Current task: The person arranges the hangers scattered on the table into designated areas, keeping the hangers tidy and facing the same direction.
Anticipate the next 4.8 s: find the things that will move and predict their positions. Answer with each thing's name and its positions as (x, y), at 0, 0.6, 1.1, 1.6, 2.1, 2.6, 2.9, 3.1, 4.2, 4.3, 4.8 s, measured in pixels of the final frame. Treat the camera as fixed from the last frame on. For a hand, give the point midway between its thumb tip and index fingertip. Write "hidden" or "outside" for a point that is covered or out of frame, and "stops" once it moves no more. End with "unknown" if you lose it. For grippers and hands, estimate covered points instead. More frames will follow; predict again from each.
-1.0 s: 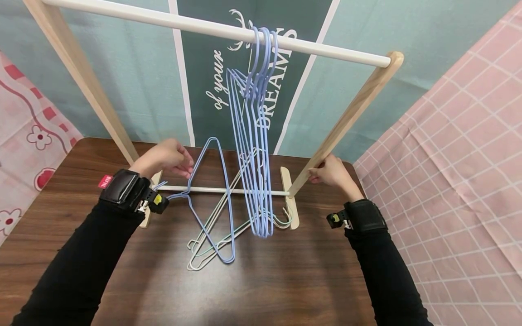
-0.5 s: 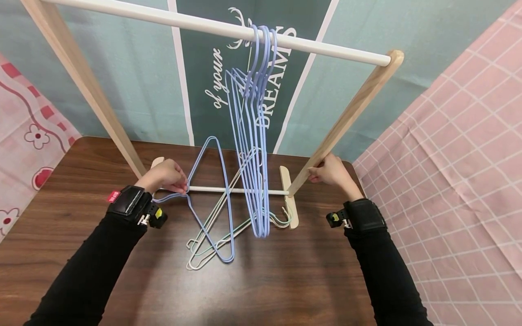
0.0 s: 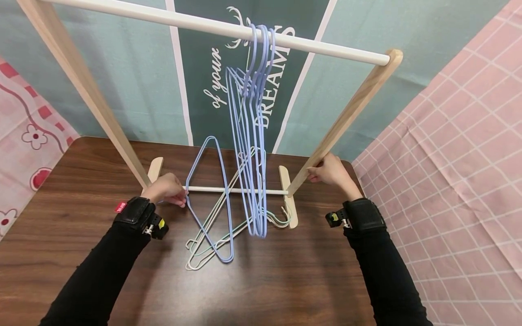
left hand: (189, 197) (192, 201) (191, 202) (191, 202) (191, 201) (190, 198) (190, 193) (190, 192) (198, 179) stops

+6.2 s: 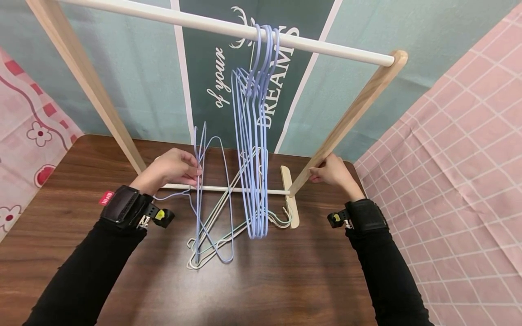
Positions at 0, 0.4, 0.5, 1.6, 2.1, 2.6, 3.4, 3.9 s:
blue wire hanger: (200, 186) (201, 181) (201, 179) (200, 170) (204, 159) (211, 147) (229, 131) (232, 124)
left hand: (203, 173) (203, 170) (203, 168) (201, 158) (207, 148) (217, 136) (237, 122) (242, 110)

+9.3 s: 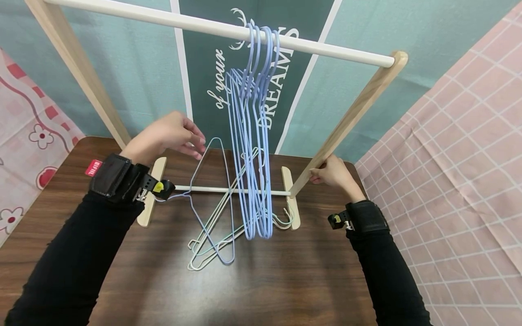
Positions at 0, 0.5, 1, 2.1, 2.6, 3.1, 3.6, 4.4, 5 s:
left hand: (206, 142) (200, 156) (195, 174) (191, 201) (192, 205) (194, 202) (194, 200) (194, 199) (194, 194)

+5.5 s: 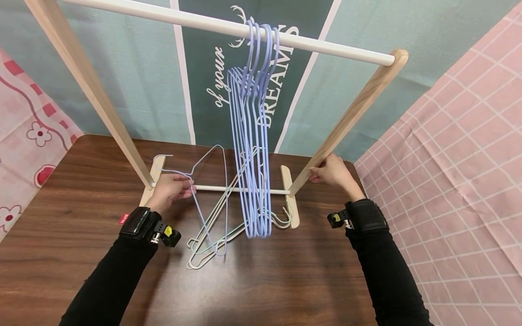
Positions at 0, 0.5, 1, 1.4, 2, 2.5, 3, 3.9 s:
blue wire hanger: (210, 193) (209, 193) (210, 192) (211, 195) (209, 194) (205, 190) (202, 187) (196, 177)
left hand: (194, 182) (198, 180) (200, 186) (201, 187) (206, 186) (205, 183) (202, 180) (198, 172)

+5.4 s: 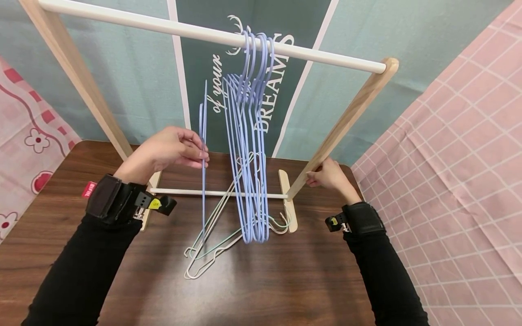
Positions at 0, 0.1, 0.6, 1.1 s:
left hand: (208, 154) (208, 152) (210, 148) (214, 143)

